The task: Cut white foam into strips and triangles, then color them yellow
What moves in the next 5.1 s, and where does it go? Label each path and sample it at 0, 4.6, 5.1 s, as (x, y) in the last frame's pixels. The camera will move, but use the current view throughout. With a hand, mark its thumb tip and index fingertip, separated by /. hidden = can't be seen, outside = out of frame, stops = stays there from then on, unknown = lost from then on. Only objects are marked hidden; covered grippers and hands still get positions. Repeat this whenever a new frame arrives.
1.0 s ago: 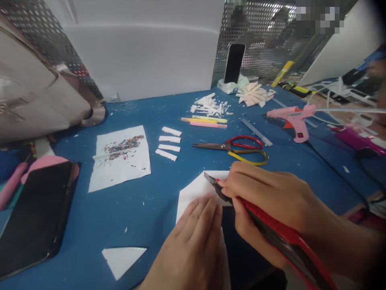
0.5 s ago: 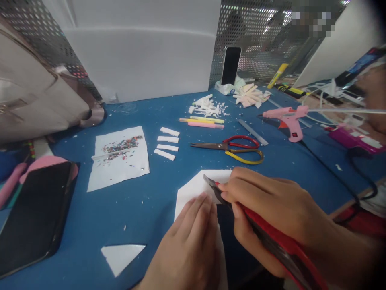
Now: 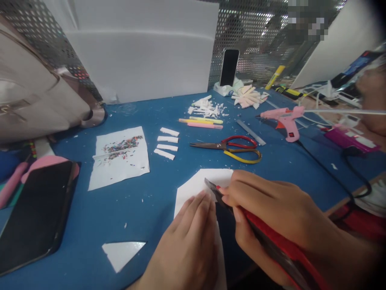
red utility knife: (265, 235) (283, 224) (316, 170)
large white foam cutout sheet: (198, 188) (210, 212) (207, 216)
left hand: (206, 238)/(218, 204) (207, 240)/(214, 217) (193, 256)/(213, 238)
right hand: (238, 212)/(233, 219) (263, 214)/(251, 221) (283, 163)/(275, 167)

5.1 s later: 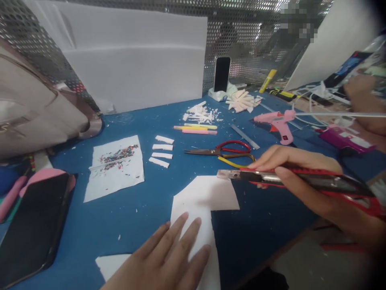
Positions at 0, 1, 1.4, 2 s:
red utility knife: (299, 178) (248, 204) (238, 225) hidden
left hand: (185, 269)/(205, 249) (192, 257)/(207, 235) (205, 269)/(206, 236) (203, 273)/(206, 234)
right hand: (269, 172)/(262, 175) (220, 199)/(210, 198) (210, 214)/(207, 215) unknown

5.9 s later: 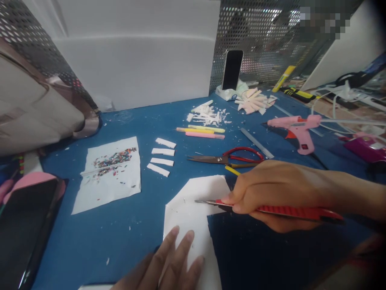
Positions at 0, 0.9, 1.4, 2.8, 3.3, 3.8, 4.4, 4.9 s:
red utility knife: (277, 210) (283, 205) (280, 210) (220, 150) (239, 152) stops
large white foam cutout sheet: hidden (198, 240) (199, 242) (196, 270) (197, 272) (229, 257) stops
right hand: (250, 202)/(246, 215) (251, 208)/(243, 210) (250, 216)/(243, 218) (221, 173)/(217, 159) (221, 221)/(193, 189) (211, 230)/(186, 191) (211, 253)/(181, 199) (212, 250)/(182, 202)

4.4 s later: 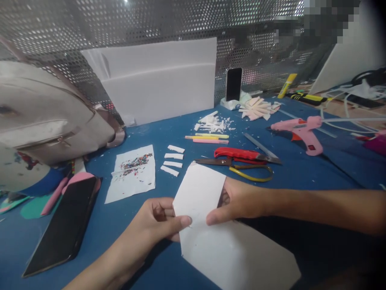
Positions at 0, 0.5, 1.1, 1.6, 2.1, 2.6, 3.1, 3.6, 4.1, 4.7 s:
large white foam cutout sheet: (226, 238) (225, 236) (220, 226) (219, 227) (217, 223) (217, 218) (219, 212) (211, 135) (172, 96) (165, 105)
white foam double-triangle piece: hidden hidden hidden hidden (187, 223) (185, 216) (172, 208) (173, 217) (172, 221) (173, 220)
left hand: (199, 224)/(200, 212) (198, 221)/(200, 211) (196, 209)/(200, 206) (195, 213)/(198, 216) (199, 209)/(201, 211) (193, 206)/(194, 212) (178, 200)/(179, 207) (179, 207)/(179, 212) (178, 215)/(178, 215) (177, 213)/(179, 214)
right hand: (209, 229)/(187, 190) (210, 227)/(188, 192) (209, 225)/(202, 207) (212, 229)/(189, 201) (212, 227)/(189, 201) (204, 211)/(191, 191) (203, 203)/(192, 183) (203, 122)/(192, 120) (163, 90)/(161, 86) (164, 105)/(167, 103)

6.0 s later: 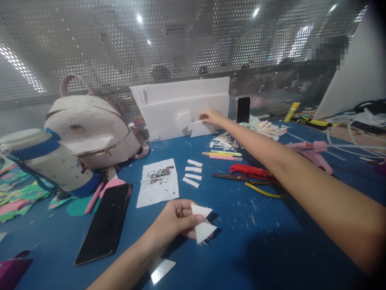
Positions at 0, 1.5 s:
red utility knife: (253, 171) (259, 150)
large white foam cutout sheet: (197, 126) (206, 126)
white foam double-triangle piece: (202, 223) (218, 235)
left hand: (208, 216)/(206, 218) (216, 220)/(217, 205)
right hand: (201, 123)/(200, 118) (254, 155)/(255, 154)

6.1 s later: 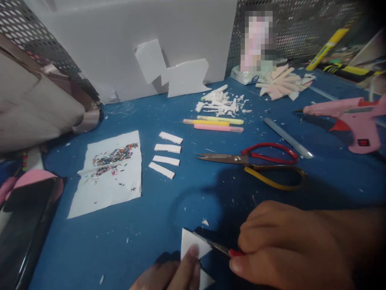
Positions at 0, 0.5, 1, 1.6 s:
red utility knife: (247, 259) (264, 274) (369, 218) (376, 232)
white foam double-triangle piece: hidden hidden (197, 257) (192, 268)
right hand: (262, 289)/(239, 279) (257, 271)/(284, 288) (286, 215)/(271, 214) (308, 232)/(288, 224)

